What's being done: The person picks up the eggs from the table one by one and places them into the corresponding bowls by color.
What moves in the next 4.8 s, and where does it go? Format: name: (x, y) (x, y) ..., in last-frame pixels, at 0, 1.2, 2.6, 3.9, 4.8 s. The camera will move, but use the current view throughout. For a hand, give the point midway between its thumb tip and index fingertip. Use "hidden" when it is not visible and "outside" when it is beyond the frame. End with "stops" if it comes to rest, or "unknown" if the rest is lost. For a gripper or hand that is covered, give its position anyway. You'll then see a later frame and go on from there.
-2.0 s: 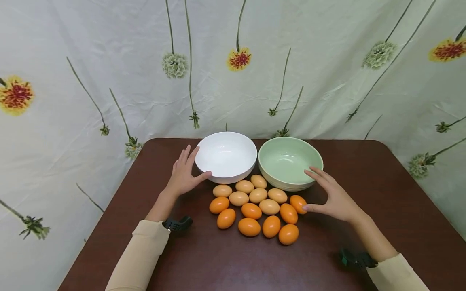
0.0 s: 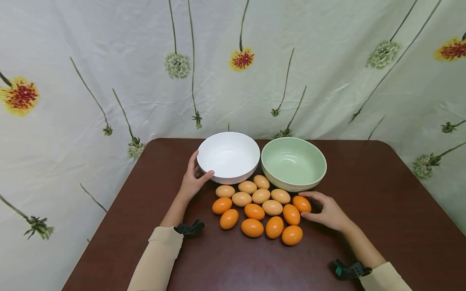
orange egg: (302, 205) (305, 200) (286, 177) (259, 161) (246, 153)
right hand: (290, 204) (294, 198) (276, 177) (249, 160) (235, 153)

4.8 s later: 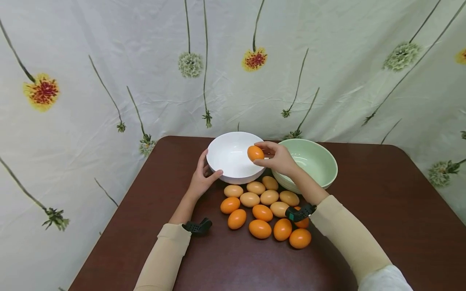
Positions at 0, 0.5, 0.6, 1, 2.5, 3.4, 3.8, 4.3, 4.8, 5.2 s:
orange egg: (256, 154) (250, 152) (250, 151) (244, 151) (237, 163) (240, 169) (247, 164) stops
right hand: (245, 153) (240, 151) (239, 151) (233, 151) (226, 164) (224, 160) (228, 151) (236, 154) (245, 157) (254, 162)

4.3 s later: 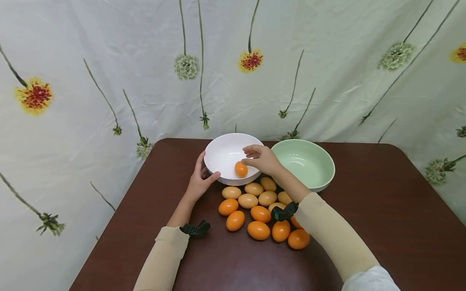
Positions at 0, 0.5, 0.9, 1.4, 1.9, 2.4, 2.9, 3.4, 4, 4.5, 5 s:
right hand: (233, 155) (243, 158) (252, 164) (268, 177) (281, 191) (288, 203) (291, 209) stops

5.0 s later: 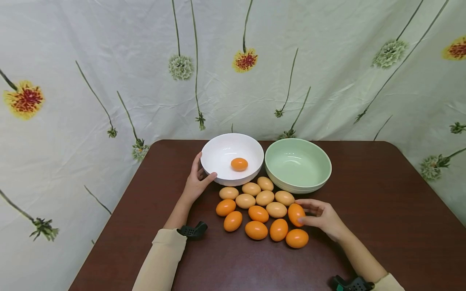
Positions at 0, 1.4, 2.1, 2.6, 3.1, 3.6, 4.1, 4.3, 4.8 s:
orange egg: (296, 214) (280, 192) (272, 180) (264, 172) (256, 166) (247, 162) (239, 161) (237, 161) (232, 163)
right hand: (287, 210) (270, 189) (263, 177) (255, 169) (247, 163) (238, 159) (230, 158) (228, 158) (222, 160)

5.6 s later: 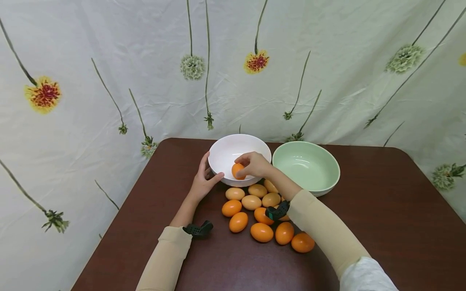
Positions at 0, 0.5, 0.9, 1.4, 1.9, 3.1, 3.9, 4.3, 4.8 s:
right hand: (226, 169) (228, 173) (228, 174) (227, 172) (228, 166) (251, 178) (266, 200) (278, 211) (290, 225)

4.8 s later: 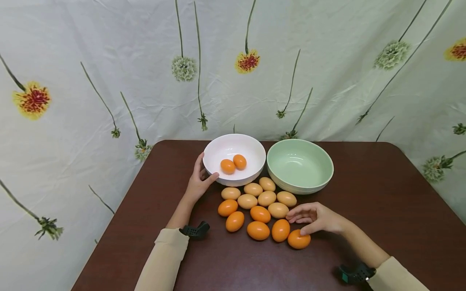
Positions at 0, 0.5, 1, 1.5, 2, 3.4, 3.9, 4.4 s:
orange egg: (299, 239) (298, 239) (298, 236) (299, 235) (299, 228) (280, 193) (271, 182) (260, 167)
right hand: (285, 222) (287, 230) (287, 234) (288, 233) (287, 226) (269, 193) (261, 182) (249, 167)

